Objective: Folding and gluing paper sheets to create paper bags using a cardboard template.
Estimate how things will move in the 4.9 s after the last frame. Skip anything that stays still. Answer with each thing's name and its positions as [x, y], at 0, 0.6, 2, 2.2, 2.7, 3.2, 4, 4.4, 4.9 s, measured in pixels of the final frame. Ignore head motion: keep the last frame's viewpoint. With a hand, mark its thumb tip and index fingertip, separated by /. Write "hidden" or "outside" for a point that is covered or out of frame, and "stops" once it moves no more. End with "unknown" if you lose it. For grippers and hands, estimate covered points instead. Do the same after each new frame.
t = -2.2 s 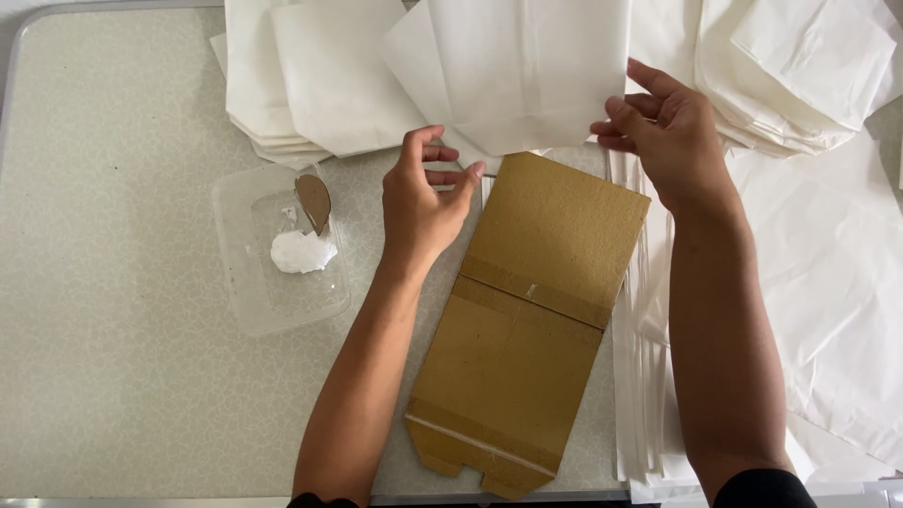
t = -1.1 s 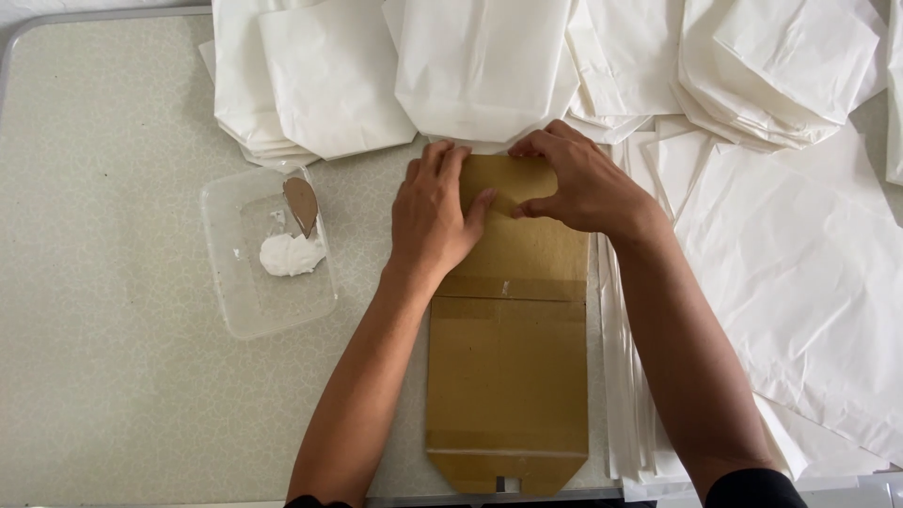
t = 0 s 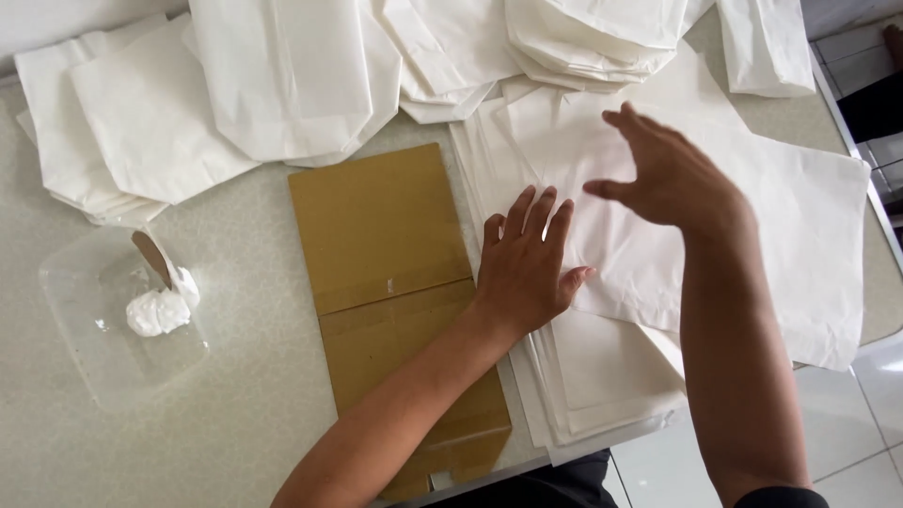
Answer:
brown cardboard template: [395, 303] [395, 303] [395, 303] [395, 303] [395, 303] [395, 303] [415, 384] [397, 362] [380, 385]
white paper sheet: [734, 233] [733, 234] [633, 234] [617, 243] [343, 170] [166, 155] [246, 217] [175, 181] [226, 175]
left hand: [585, 268]/[566, 202] [582, 261]/[576, 211] [532, 219]/[498, 157] [523, 229]/[494, 183] [208, 184]/[195, 174] [14, 193]/[15, 170] [120, 218]/[110, 202] [41, 196]/[31, 189] [114, 183]/[104, 180]
right hand: [589, 189]/[610, 110] [595, 196]/[592, 122] [553, 105]/[555, 110] [531, 107]/[539, 125] [490, 184]/[537, 158] [392, 254]/[396, 131] [424, 212]/[431, 132] [421, 223]/[426, 157] [417, 288]/[418, 235]

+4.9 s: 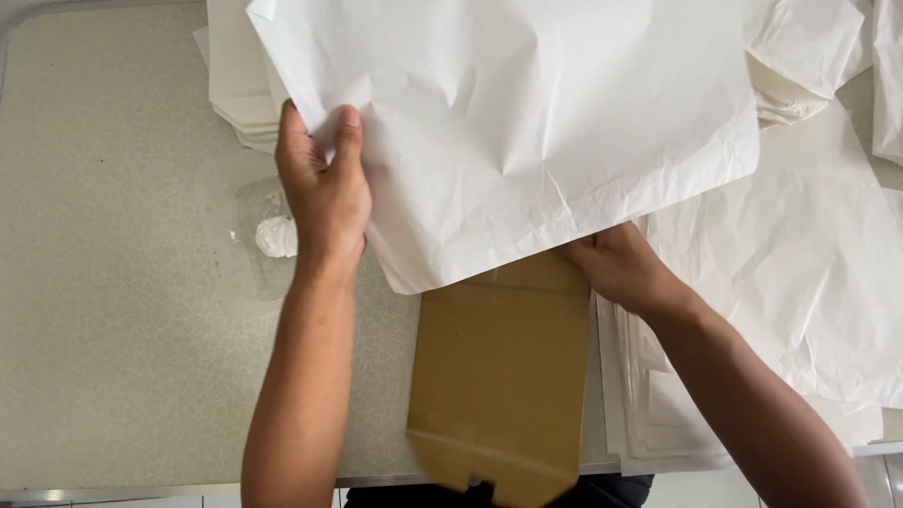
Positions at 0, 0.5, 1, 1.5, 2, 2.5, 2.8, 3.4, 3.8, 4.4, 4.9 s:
brown cardboard template: [501, 353] [611, 411] [627, 221] [529, 181] [525, 184] [530, 201] [525, 189] [520, 197] [520, 197] [511, 201] [511, 201]
white paper sheet: [522, 113] [559, 147] [473, 255] [427, 213] [420, 200] [426, 210] [520, 375] [518, 380] [525, 386] stops
left hand: [355, 104]/[347, 100] [403, 124]/[395, 128] [421, 228]/[395, 176] [441, 263]/[445, 216] [452, 268]/[436, 215] [461, 289]/[438, 236] [461, 321]/[440, 267] [461, 286]/[463, 231] [470, 285]/[461, 231] [462, 293]/[455, 240] [462, 296]/[457, 239]
right hand: [562, 269]/[559, 221] [703, 410]/[671, 337] [729, 126]/[729, 115] [583, 86]/[592, 78] [570, 96]/[591, 87] [576, 112]/[610, 135] [592, 119]/[627, 142] [583, 127]/[617, 144] [576, 125]/[608, 139] [602, 136]/[621, 115] [617, 217]/[642, 196]

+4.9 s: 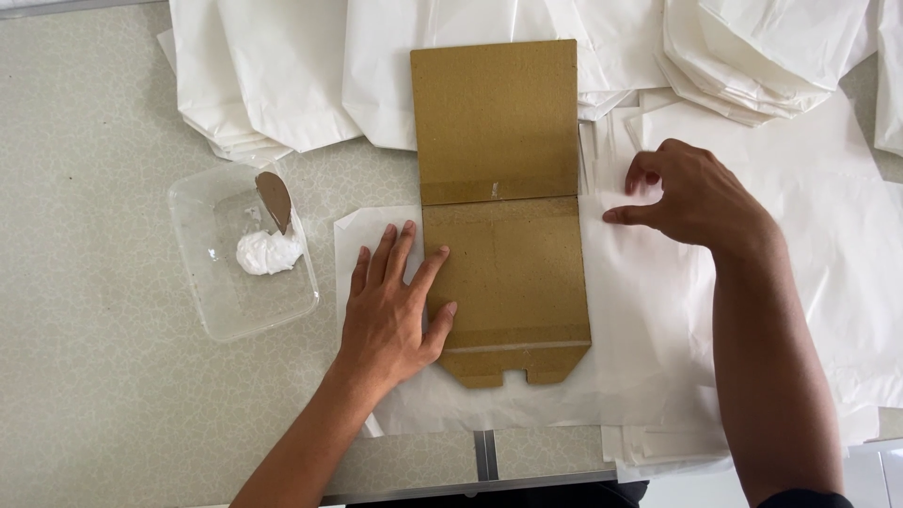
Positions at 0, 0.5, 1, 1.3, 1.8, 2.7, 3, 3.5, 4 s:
white paper sheet: [522, 399] [605, 316] [526, 360] [529, 359] [532, 341] [531, 356] [530, 360] stops
left hand: [450, 306]/[443, 248] [457, 307]/[446, 246] [448, 314]/[462, 243] [489, 306]/[496, 240] [489, 312]/[503, 240] [502, 295]/[496, 220] [493, 290]/[488, 224] [491, 290]/[478, 239] [495, 306]/[466, 233]
right hand: [609, 218]/[635, 194] [615, 217]/[628, 160] [500, 317]/[507, 261] [503, 302]/[502, 252] [522, 273]/[515, 244] [495, 291]/[509, 231] [496, 280]/[513, 220] [494, 281]/[519, 215] [487, 285]/[510, 218]

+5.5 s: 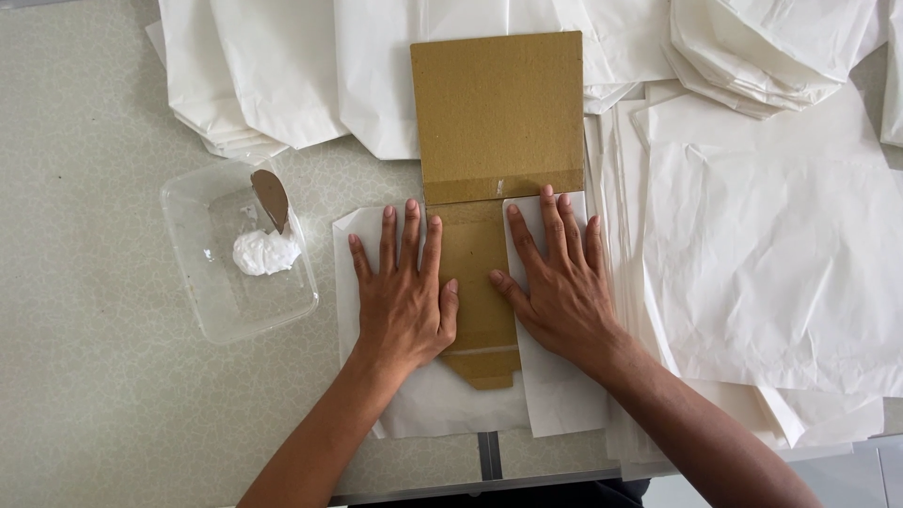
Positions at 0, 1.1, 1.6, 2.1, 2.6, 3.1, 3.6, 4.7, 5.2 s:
white paper sheet: [536, 360] [524, 325] stops
small brown glue spreader: [269, 198] [269, 198] [269, 198] [241, 231] [256, 236] [256, 212] [515, 179] [536, 175] [547, 175]
clear plastic glue container: [238, 251] [238, 251] [238, 251] [238, 251] [238, 251] [250, 242] [265, 235] stops
left hand: [452, 288]/[436, 220] [511, 296]/[511, 228] [520, 238]/[511, 243] [553, 210]/[539, 223] [542, 210]/[522, 228] [504, 280]/[478, 299] [503, 288]/[489, 244] [516, 284]/[499, 260] [517, 283]/[499, 260]
right hand: [491, 274]/[508, 209] [523, 339]/[523, 266] [264, 195]/[284, 152] [250, 226]/[240, 239] [267, 222]/[268, 239] [267, 204]/[257, 195] [554, 196]/[543, 184] [544, 190]/[551, 152] [556, 195]/[566, 157]

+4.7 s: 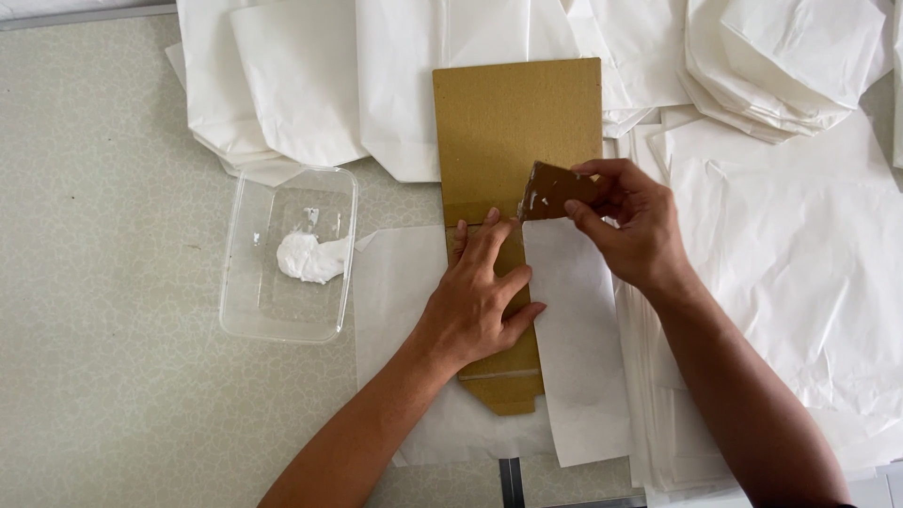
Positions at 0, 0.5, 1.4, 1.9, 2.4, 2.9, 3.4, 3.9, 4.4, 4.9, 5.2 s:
small brown glue spreader: [560, 193] [571, 193] [564, 199] [561, 228] [560, 240] [591, 205] [574, 231] [569, 232] [558, 230] [573, 222] [556, 258]
left hand: [543, 303]/[525, 278] [544, 302]/[524, 278] [544, 303]/[523, 281] [535, 304]/[517, 277] [535, 303]/[523, 232] [534, 303]/[523, 235] [536, 305]/[530, 230] [534, 303]/[525, 228] [534, 315]/[523, 226] [531, 316]/[517, 221] [532, 315]/[509, 212]
right hand: [570, 209]/[578, 171] [583, 214]/[593, 176] [574, 215]/[585, 182] [573, 236]/[567, 201] [562, 253]/[561, 213] [607, 220]/[614, 195] [585, 255]/[585, 224] [596, 241]/[579, 241] [566, 244]/[565, 228] [584, 238]/[608, 177] [563, 267]/[560, 232]

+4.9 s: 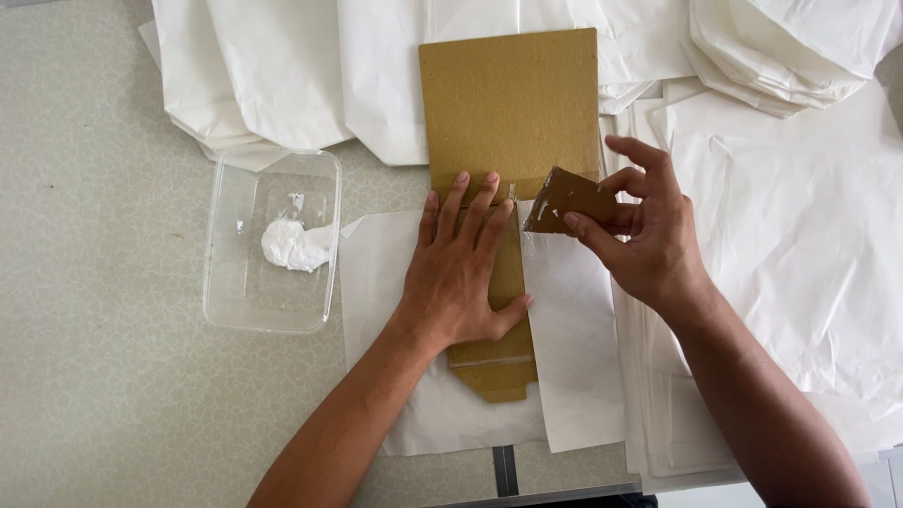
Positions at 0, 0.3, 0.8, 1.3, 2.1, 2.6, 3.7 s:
small brown glue spreader: [567, 203] [550, 241] [562, 214] [557, 264] [562, 271] [558, 269] [572, 198]
left hand: [524, 302]/[509, 203] [525, 300]/[500, 193] [524, 302]/[499, 193] [525, 301]/[500, 193] [525, 314]/[502, 193] [511, 238]/[505, 177] [513, 214]/[503, 146]
right hand: [578, 220]/[603, 155] [556, 251]/[554, 213] [577, 220]/[572, 212] [575, 264]/[567, 266] [583, 283]/[572, 276] [591, 265]/[569, 268] [590, 223]/[573, 212]

